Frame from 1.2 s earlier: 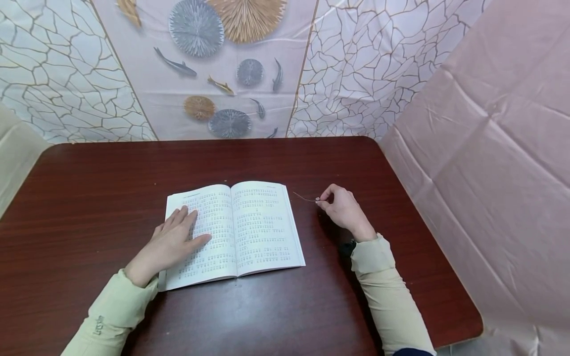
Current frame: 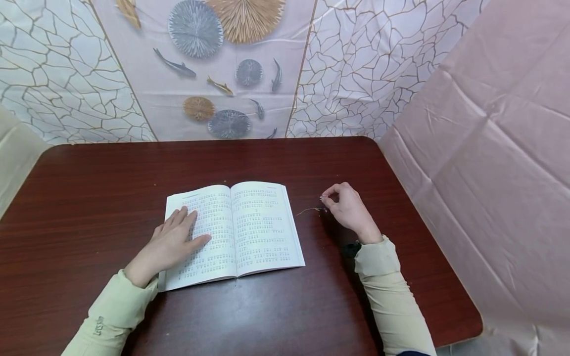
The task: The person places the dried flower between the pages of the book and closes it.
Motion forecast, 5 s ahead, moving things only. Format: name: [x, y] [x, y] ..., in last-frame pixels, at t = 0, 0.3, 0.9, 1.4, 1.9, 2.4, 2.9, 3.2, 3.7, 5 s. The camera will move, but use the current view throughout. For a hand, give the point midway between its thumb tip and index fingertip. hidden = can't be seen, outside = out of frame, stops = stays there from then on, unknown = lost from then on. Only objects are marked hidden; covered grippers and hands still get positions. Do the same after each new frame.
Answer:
pink dried flower: [322, 199] [320, 196] [304, 205] [295, 208] [290, 208] [285, 210] [280, 213] [279, 214] [277, 217] [272, 221]
right hand: [328, 198] [326, 197] [309, 205] [300, 209] [294, 209] [289, 212] [284, 215] [283, 215] [282, 217] [282, 223]

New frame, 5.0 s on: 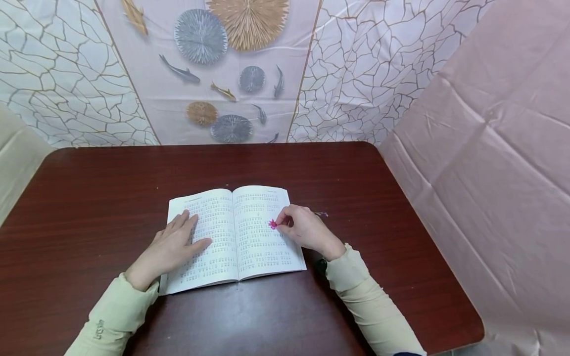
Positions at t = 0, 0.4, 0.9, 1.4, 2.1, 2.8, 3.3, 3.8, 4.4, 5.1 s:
right hand: [284, 226] [285, 225] [303, 212] [329, 208] [329, 212] stops

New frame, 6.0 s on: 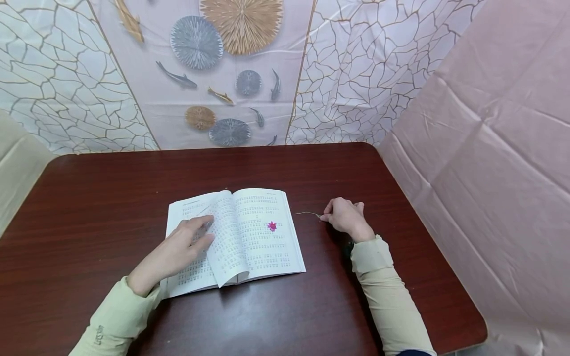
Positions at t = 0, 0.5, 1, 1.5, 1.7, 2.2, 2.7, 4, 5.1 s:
left hand: [220, 225] [221, 231] [222, 230] [216, 219] [214, 215] [200, 208] [225, 215] unknown

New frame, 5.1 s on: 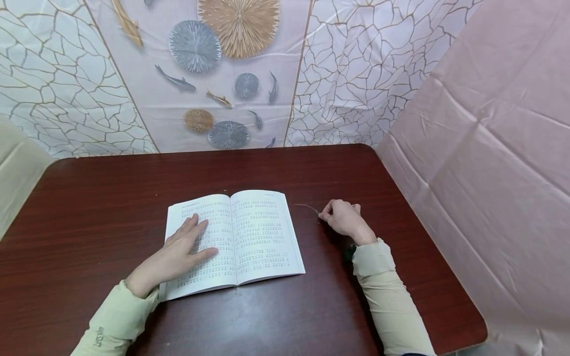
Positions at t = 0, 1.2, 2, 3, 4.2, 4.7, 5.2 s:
thin-stemmed dried flower sprig: [311, 208] [302, 213] [291, 211] [275, 220] [275, 224] [302, 215] [301, 214]
right hand: [328, 216] [314, 213] [301, 217] [288, 223] [287, 225] [317, 215] [313, 226]

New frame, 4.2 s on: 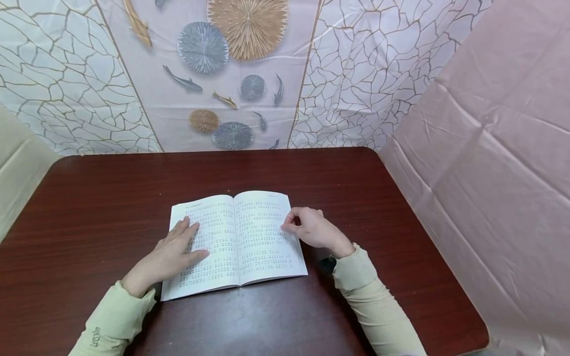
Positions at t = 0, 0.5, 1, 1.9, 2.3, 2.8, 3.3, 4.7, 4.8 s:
thin-stemmed dried flower sprig: [279, 225] [305, 217] [304, 216] [304, 216] [304, 218] [303, 218] [304, 218] [287, 218] [286, 218]
right hand: [291, 226] [320, 217] [316, 228] [317, 224] [317, 226] [317, 226] [319, 226] [301, 221] [299, 222]

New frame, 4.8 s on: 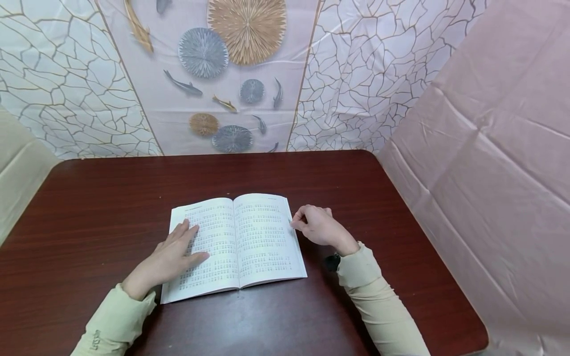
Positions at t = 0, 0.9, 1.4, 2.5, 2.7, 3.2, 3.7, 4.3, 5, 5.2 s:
thin-stemmed dried flower sprig: [285, 220] [276, 226] stops
right hand: [298, 224] [290, 230] [288, 232] [291, 223] [291, 223] [293, 230] [295, 229] [290, 228] stops

